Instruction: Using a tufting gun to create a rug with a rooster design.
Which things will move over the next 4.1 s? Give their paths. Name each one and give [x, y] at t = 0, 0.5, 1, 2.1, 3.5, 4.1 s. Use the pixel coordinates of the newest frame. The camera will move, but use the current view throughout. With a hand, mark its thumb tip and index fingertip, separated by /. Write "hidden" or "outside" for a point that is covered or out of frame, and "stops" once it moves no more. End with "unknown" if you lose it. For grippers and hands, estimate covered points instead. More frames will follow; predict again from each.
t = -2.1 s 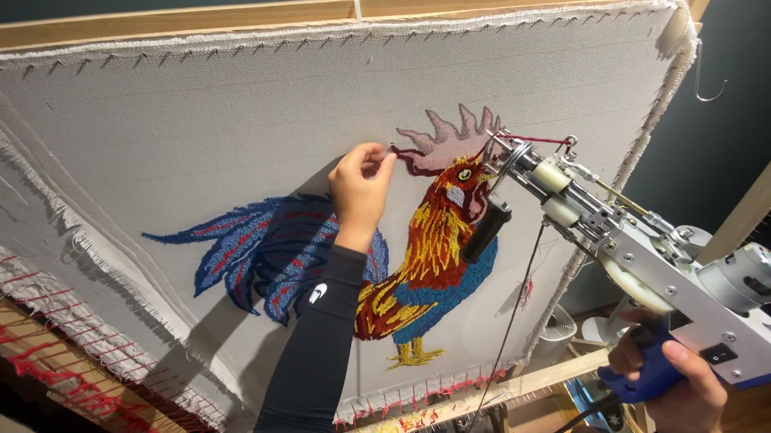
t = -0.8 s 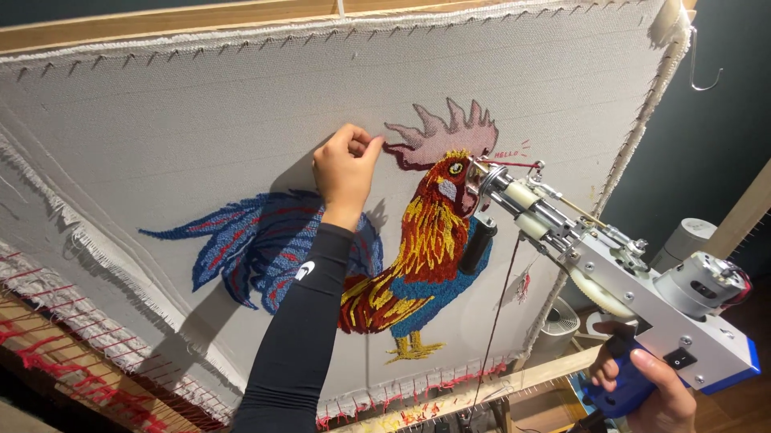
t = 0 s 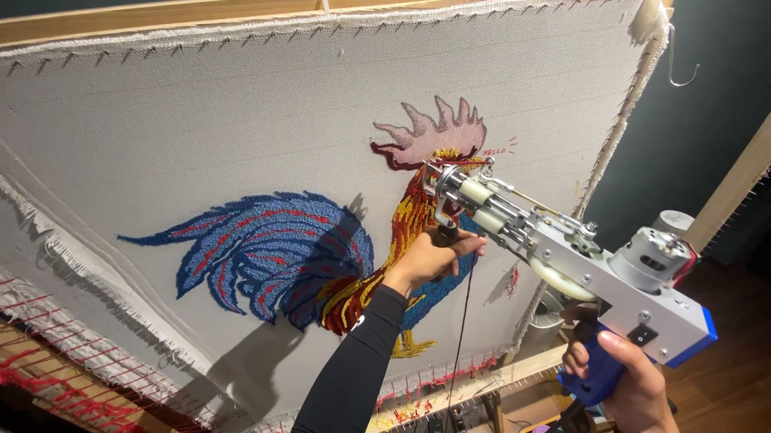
white and blue tufting gun: [576, 265] [566, 251] [563, 248] [563, 245] [512, 221] [514, 219]
left hand: [476, 243]/[481, 241] [467, 237]/[468, 242] [463, 243]/[462, 249] [467, 234]/[463, 237] [446, 203]/[448, 202] [446, 200]/[449, 201]
right hand: [608, 338]/[573, 312] [593, 313]/[555, 300] [593, 311]/[555, 298] [591, 305]/[555, 296] [528, 288]/[526, 273] [529, 289]/[525, 271]

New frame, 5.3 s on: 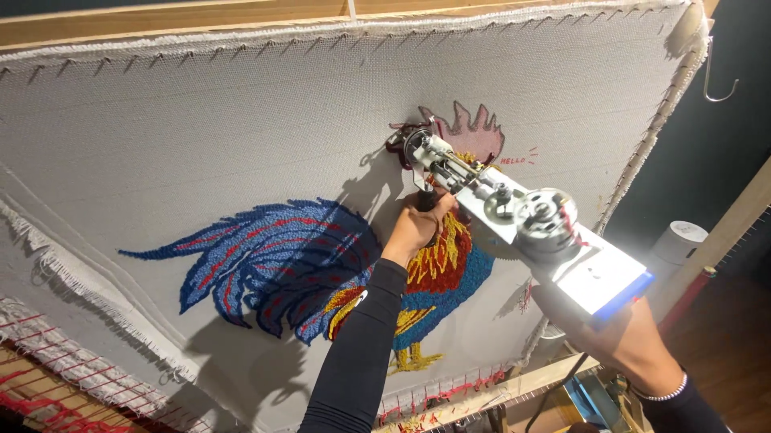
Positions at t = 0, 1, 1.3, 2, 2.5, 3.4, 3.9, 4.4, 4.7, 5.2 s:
white and blue tufting gun: [520, 220] [503, 216] [503, 215] [524, 202] [535, 200] [621, 247] [617, 257] [601, 276] [547, 307] [456, 373]
left hand: [451, 198]/[455, 203] [438, 196]/[447, 204] [443, 194]/[452, 196] [447, 180]/[455, 195] [450, 178]/[458, 186] [493, 239]/[508, 231] [490, 247]/[496, 248] [489, 251]/[496, 254] [464, 267]/[467, 273] [468, 344]/[471, 335]
right hand: [546, 299]/[543, 276] [559, 310]/[556, 260] [560, 308]/[559, 253] [555, 287]/[555, 252] [557, 285]/[556, 265] [673, 333]/[622, 308] [650, 330]/[611, 319] [639, 353]/[612, 331] [589, 428]/[581, 348] [481, 342]/[465, 313]

